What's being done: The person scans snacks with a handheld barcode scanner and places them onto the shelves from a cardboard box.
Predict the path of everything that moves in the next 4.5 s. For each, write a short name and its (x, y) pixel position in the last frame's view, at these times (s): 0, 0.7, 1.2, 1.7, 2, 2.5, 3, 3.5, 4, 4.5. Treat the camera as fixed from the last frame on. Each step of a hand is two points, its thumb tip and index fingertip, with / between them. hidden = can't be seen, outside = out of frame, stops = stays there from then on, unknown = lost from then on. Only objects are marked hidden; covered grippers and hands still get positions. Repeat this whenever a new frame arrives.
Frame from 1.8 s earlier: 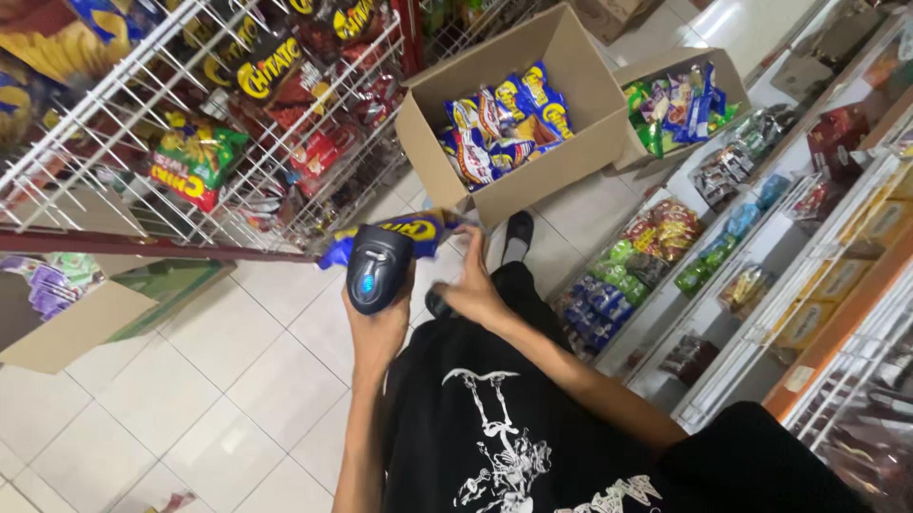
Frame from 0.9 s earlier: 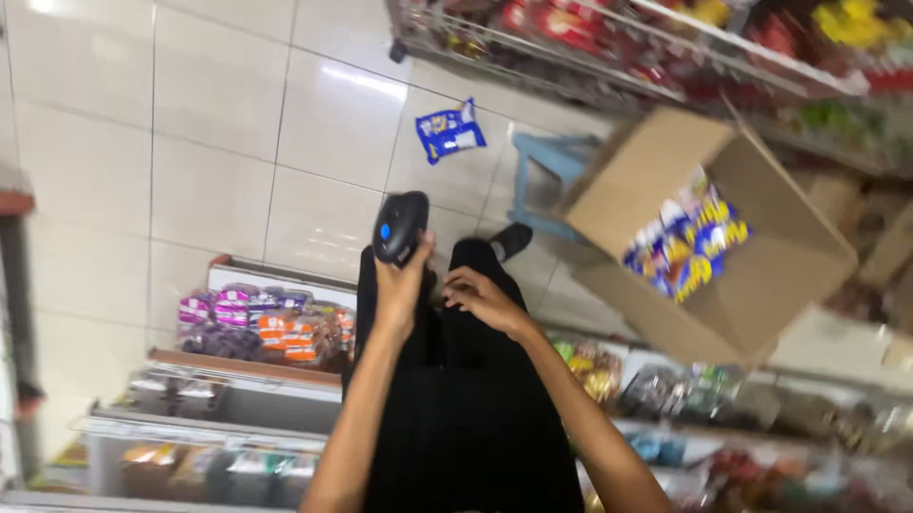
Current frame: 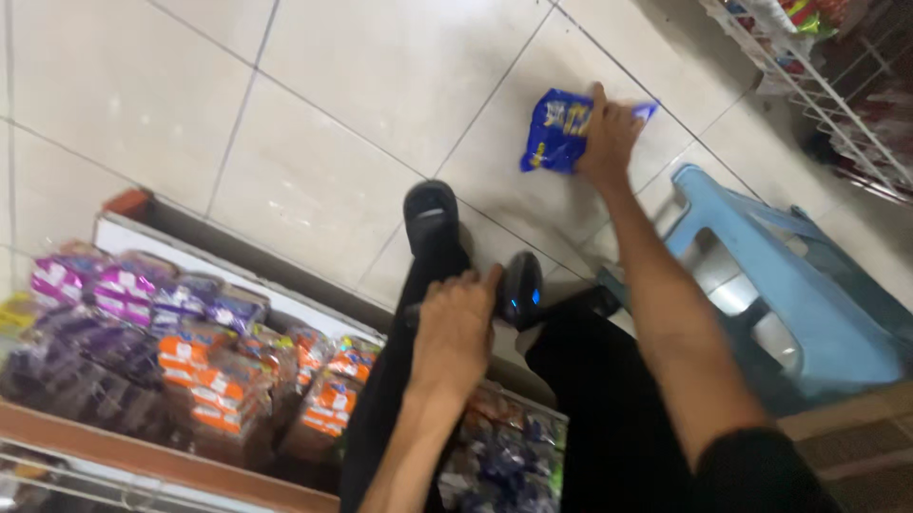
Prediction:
black handheld barcode scanner: (519, 289) (472, 300) outside hidden hidden hidden hidden hidden hidden hidden
blue Chitato chip bag: (573, 131) (560, 237) outside outside outside hidden hidden hidden hidden hidden
left hand: (479, 321)/(496, 268) (542, 332)/(488, 308) outside unknown
right hand: (578, 152)/(601, 91) (597, 274)/(622, 222) outside outside outside unknown

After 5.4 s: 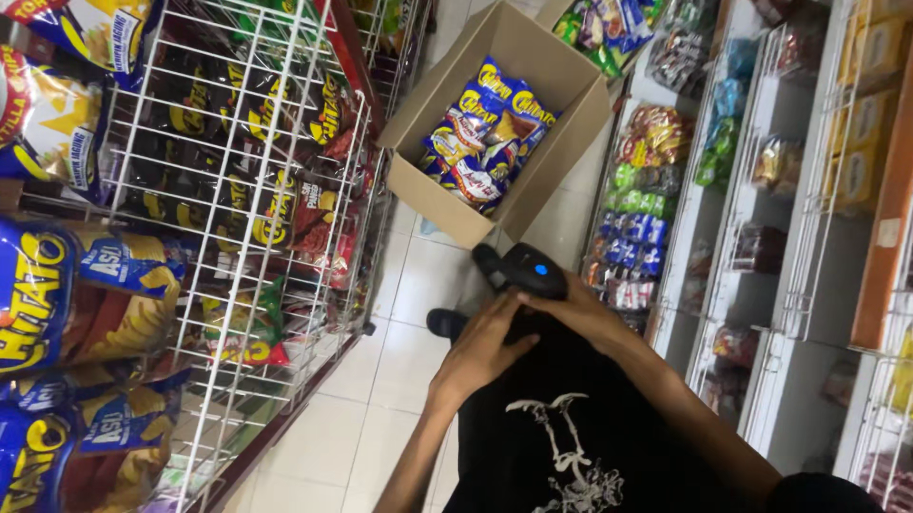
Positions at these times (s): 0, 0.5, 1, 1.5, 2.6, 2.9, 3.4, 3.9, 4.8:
black handheld barcode scanner: (528, 271) (584, 227) (608, 199) (650, 178) (498, 249) (458, 328) (466, 335) (480, 299) (482, 270)
blue Chitato chip bag: (522, 123) (522, 123) (492, 184) (502, 160) (439, 315) (305, 400) (326, 398) (341, 351) (434, 338)
left hand: (538, 340)/(525, 288) (537, 235)/(544, 223) (492, 193)/(479, 186) (488, 166)/(480, 165) (474, 366)/(427, 329) (343, 426)/(321, 416) (369, 400)/(340, 407) (414, 365)/(369, 357) (489, 405)/(427, 353)
right hand: (521, 302)/(517, 272) (574, 249)/(575, 221) (619, 219)/(610, 189) (647, 192)/(639, 170) (463, 300)/(463, 272) (453, 363)/(454, 346) (474, 365)/(466, 350) (478, 331)/(481, 318) (471, 342)/(443, 282)

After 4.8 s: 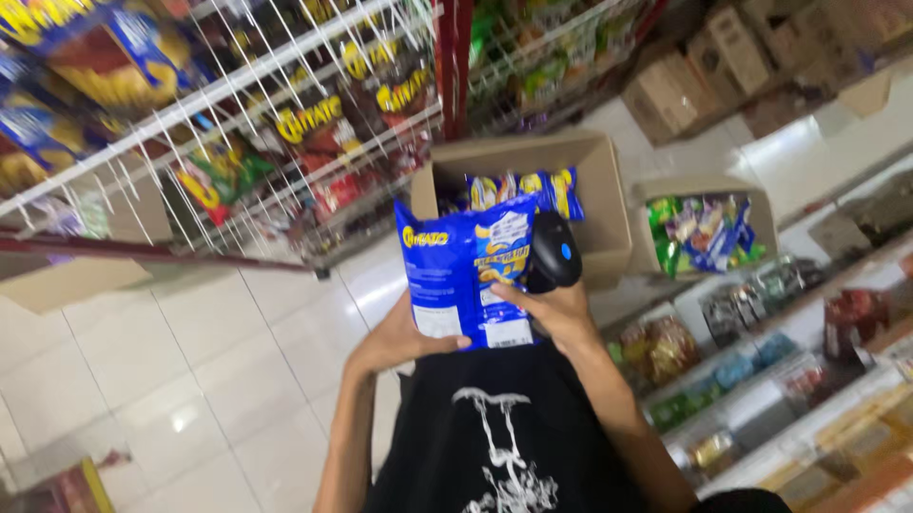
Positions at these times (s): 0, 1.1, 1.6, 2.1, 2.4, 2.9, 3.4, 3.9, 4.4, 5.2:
black handheld barcode scanner: (553, 252) (521, 216) (423, 186) outside (230, 54) (216, 75) (251, 76) (307, 213) (509, 261) (611, 339)
blue Chitato chip bag: hidden outside outside outside (24, 199) (61, 172) stops
blue Chitato chip bag: (468, 274) (399, 314) (309, 319) (107, 99) (149, 144) (101, 151) (122, 118) (43, 76) hidden hidden
left hand: (465, 346)/(457, 273) (410, 368)/(342, 301) (366, 383)/(295, 324) (17, 232)/outside (69, 219)/outside (55, 186)/(39, 192) (221, 158)/(230, 174) (195, 151)/(197, 159) (459, 234)/(467, 240) (598, 269)/(608, 256)
right hand: (496, 293)/(517, 237) (479, 267)/(481, 219) (381, 276)/(372, 211) (173, 53)/(195, 2) (202, 124)/(199, 66) (176, 128)/(202, 89) (205, 119)/(234, 113) (259, 182)/(283, 175) (483, 264)/(499, 262) (596, 334)/(595, 337)

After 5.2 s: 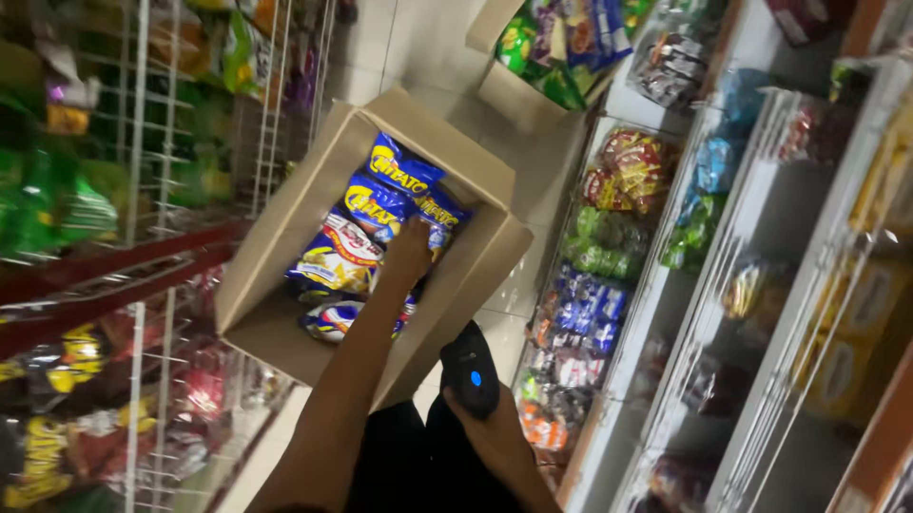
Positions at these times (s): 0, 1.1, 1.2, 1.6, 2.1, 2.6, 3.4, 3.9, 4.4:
black handheld barcode scanner: (471, 373) (523, 425) (451, 450) outside outside outside outside outside outside
blue Chitato chip bag: (434, 225) (324, 405) outside outside outside outside outside outside outside
left hand: (433, 248)/(430, 225) (306, 445)/(298, 454) outside outside outside outside outside outside outside
right hand: (447, 394)/(456, 382) (475, 447)/(494, 412) outside/(427, 458) outside outside outside outside outside outside

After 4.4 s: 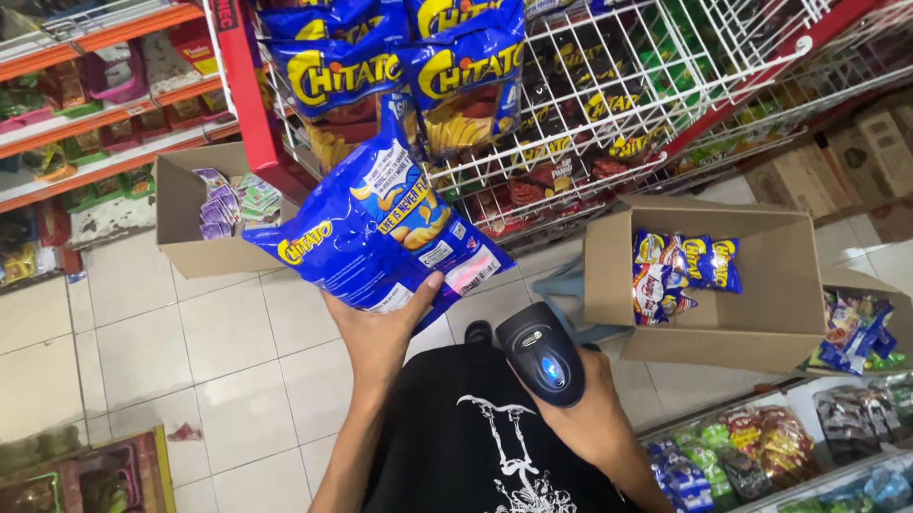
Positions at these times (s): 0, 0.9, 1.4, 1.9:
black handheld barcode scanner: (542, 355) (652, 252) (674, 53) (462, 105)
blue Chitato chip bag: (382, 225) (522, 342) (526, 140) (445, 94)
left hand: (439, 275)/(366, 241) (492, 341)/(498, 304) (496, 230)/(510, 221) (443, 179)/(394, 165)
right hand: (518, 367)/(531, 366) (580, 287)/(588, 254) (600, 93)/(613, 80) (493, 116)/(462, 92)

